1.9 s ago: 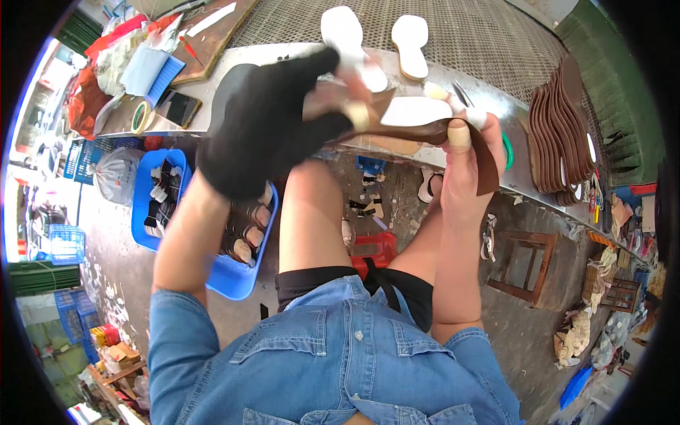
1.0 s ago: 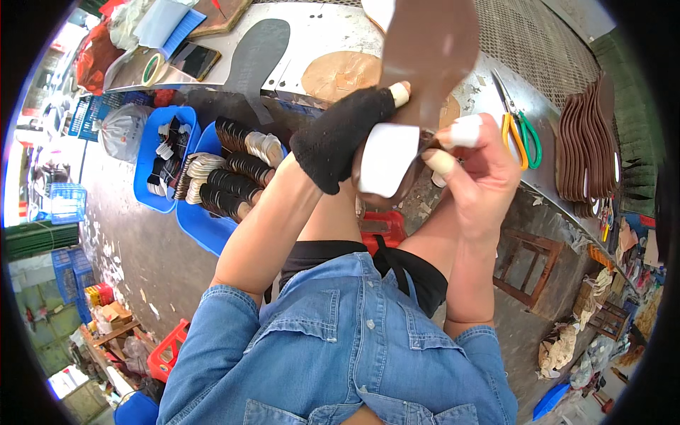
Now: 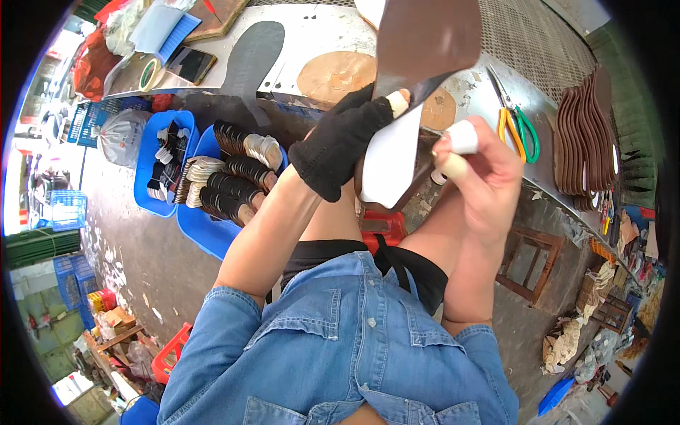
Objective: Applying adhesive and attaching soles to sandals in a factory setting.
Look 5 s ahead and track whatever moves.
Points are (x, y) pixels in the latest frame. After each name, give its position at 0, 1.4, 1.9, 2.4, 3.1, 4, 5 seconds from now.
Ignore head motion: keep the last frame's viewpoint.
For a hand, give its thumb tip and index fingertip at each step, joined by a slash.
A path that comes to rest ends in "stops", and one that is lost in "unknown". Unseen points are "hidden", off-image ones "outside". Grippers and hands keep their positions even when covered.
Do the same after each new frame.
insole wrapped in brown leather: (412, 80) (376, 56) (376, 58) (352, 66) (320, 91) (303, 111) (258, 160)
scissors with yellow and green handles: (510, 119) (510, 119) (510, 119) (510, 119) (510, 119) (510, 119) (403, 222)
left hand: (402, 95)/(409, 100) (387, 82)/(378, 62) (366, 74)/(369, 66) (391, 114)/(389, 103) (386, 130)/(388, 97) (377, 145)/(359, 86) (340, 189)/(314, 132)
right hand: (436, 161)/(444, 154) (407, 139)/(421, 135) (393, 124)/(412, 138) (427, 132)/(427, 144) (437, 129)/(419, 136) (445, 146)/(434, 136) (408, 242)/(425, 221)

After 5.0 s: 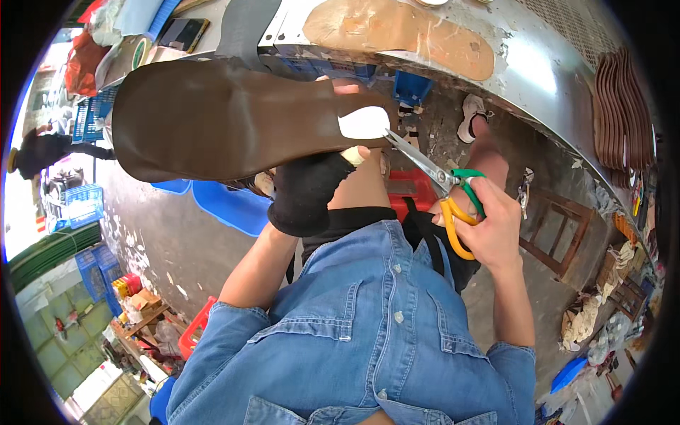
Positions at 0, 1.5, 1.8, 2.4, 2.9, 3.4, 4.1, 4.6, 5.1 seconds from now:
insole wrapped in brown leather: (260, 119) (300, 75) (304, 72) (345, 27) (398, 22) (444, 57) (453, 33) (439, 12) (467, 43)
scissors with yellow and green handles: (446, 189) (475, 201) (485, 198) (557, 77) stops
left hand: (368, 148)/(329, 80) (328, 158)/(359, 76) (341, 160)/(368, 71) (412, 153)/(424, 62) (378, 28)/(385, 24) (438, 74)/(440, 59) (446, 89)/(443, 59) (436, 63)/(429, 39) (461, 113)/(458, 76)
right hand: (448, 211)/(467, 187) (462, 226)/(502, 198) (469, 231)/(502, 199) (467, 127)/(448, 95) (497, 93)/(511, 56) (473, 58)/(465, 77) (486, 107)/(472, 105) (473, 132)/(474, 106) (485, 119)/(483, 79)

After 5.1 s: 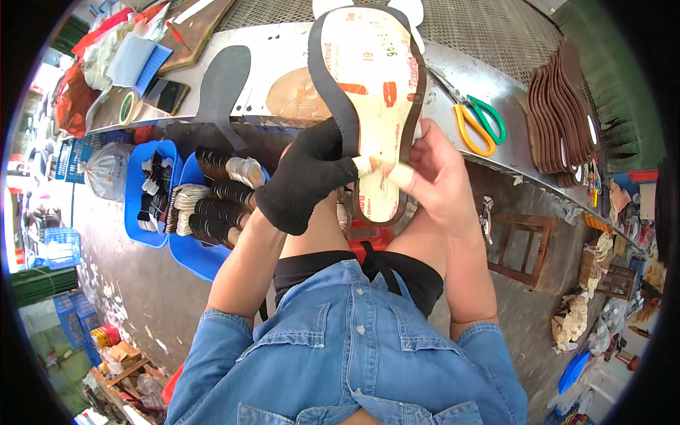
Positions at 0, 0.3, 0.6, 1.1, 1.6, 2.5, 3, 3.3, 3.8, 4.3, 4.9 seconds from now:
insole wrapped in brown leather: (377, 108) (420, 128) (414, 125) (414, 128) (413, 133) (382, 80) (384, 99) (376, 110) (372, 124) (394, 127) (382, 134)
left hand: (374, 164)/(376, 134) (373, 140)/(379, 134) (395, 178)/(392, 171) (392, 145)/(372, 152) (404, 139)/(397, 137) (366, 126)/(362, 84) (367, 138)/(367, 102) (363, 142)/(363, 127) (361, 144)/(364, 124) (354, 160)/(360, 146) (331, 95)/(357, 93)
right hand: (392, 164)/(393, 133) (441, 106)/(416, 86) (430, 109)/(413, 90) (424, 109)/(409, 90) (436, 117)/(390, 105) (385, 97)/(395, 93) (378, 116)/(387, 115) (371, 104)/(390, 99) (394, 105)/(407, 88) (416, 98)/(408, 91) (392, 124)/(389, 102)

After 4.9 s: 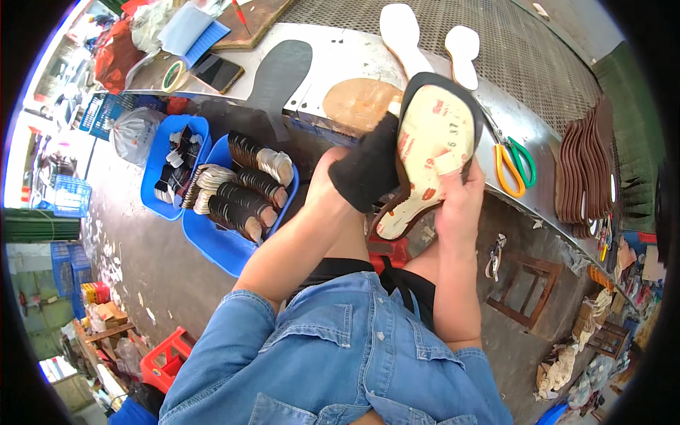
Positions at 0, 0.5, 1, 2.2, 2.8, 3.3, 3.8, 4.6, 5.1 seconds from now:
insole wrapped in brown leather: (427, 159) (430, 158) (444, 173) (572, 167) hidden hidden hidden hidden hidden
brown leather cover with grey backing: (279, 74) (279, 74) (279, 74) (277, 62) (345, 75) (431, 113) (459, 169) (537, 212) (537, 172)
brown leather cover with grey backing: hidden hidden hidden hidden hidden hidden (424, 195) (290, 70) (317, 59)
left hand: (390, 114)/(411, 116) (403, 105)/(421, 129) (428, 141)/(428, 162) (311, 80)/(300, 69) (332, 91)/(333, 75) (425, 125)/(422, 124) (442, 174)/(438, 159) (274, 40)/(285, 34) (313, 38)/(306, 23)
right hand: (444, 154)/(443, 133) (472, 142)/(445, 133) (482, 137)/(458, 132) (580, 177)/(586, 166) (409, 116)/(417, 94) (454, 141)/(462, 128) (461, 179)/(462, 164) (578, 220)/(577, 207) (571, 189)/(573, 180)

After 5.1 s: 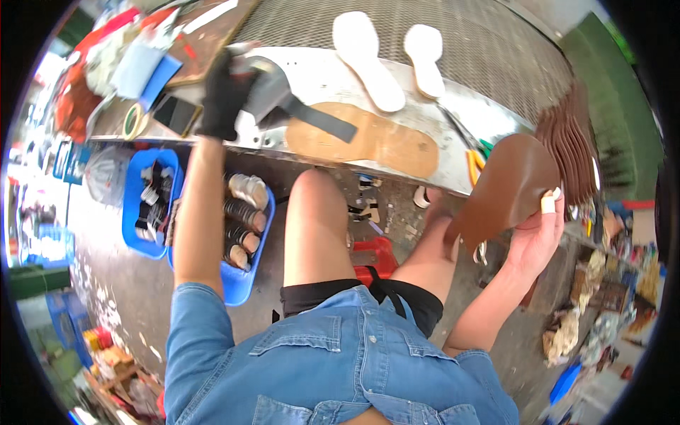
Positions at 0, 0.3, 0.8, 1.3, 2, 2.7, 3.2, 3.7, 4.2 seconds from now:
brown leather cover with grey backing: (508, 189) (336, 131) (345, 162) (389, 183) (380, 138) (363, 191) (355, 189) (350, 188) (351, 137)
brown leather cover with grey backing: (266, 90) (250, 94) stops
white and cream insole board: (365, 61) (365, 61) (410, 58) (446, 175) (414, 213) (404, 210) (407, 215) (400, 213) (404, 151)
left hand: (257, 72)/(248, 56) (322, 153)/(322, 136) (328, 187)/(324, 160) (356, 158)/(372, 151) (359, 182)/(356, 145) (346, 175)/(376, 155) (324, 157)/(345, 153) (352, 173)/(364, 153) (375, 193)/(380, 162)
right hand: (545, 196)/(546, 185) (398, 129)/(400, 129) (401, 68)/(401, 55) (459, 202)/(447, 166) (435, 233)/(431, 204) (426, 230)/(422, 212) (428, 234)/(426, 211) (419, 228)/(419, 204) (436, 205)/(423, 196)

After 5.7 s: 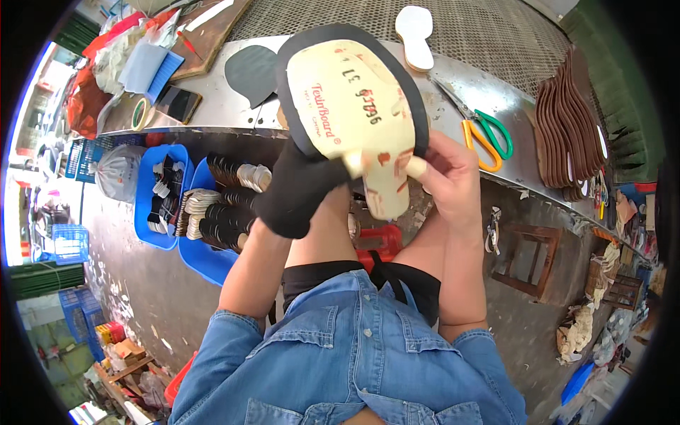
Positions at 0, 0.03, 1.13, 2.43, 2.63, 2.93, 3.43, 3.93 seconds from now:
brown leather cover with grey backing: (295, 112) (295, 108) (331, 112) (371, 155) (380, 158) (377, 171) (356, 196) (320, 209)
white and cream insole board: (361, 122) (361, 116) (386, 129) (374, 45) (399, 58) (375, 62) (381, 107) (395, 111)
left hand: (364, 158)/(363, 125) (367, 158)/(367, 122) (381, 162)/(380, 132) (361, 147)/(368, 112) (364, 152)/(363, 139) (359, 172)/(363, 144) (369, 160)/(365, 148) (350, 156)/(349, 127)
right hand: (402, 162)/(396, 138) (402, 162)/(395, 140) (422, 104)/(416, 119) (397, 173)/(405, 135) (374, 173)/(394, 134) (402, 134)/(401, 134) (434, 141)/(398, 145) (445, 141)/(449, 117)

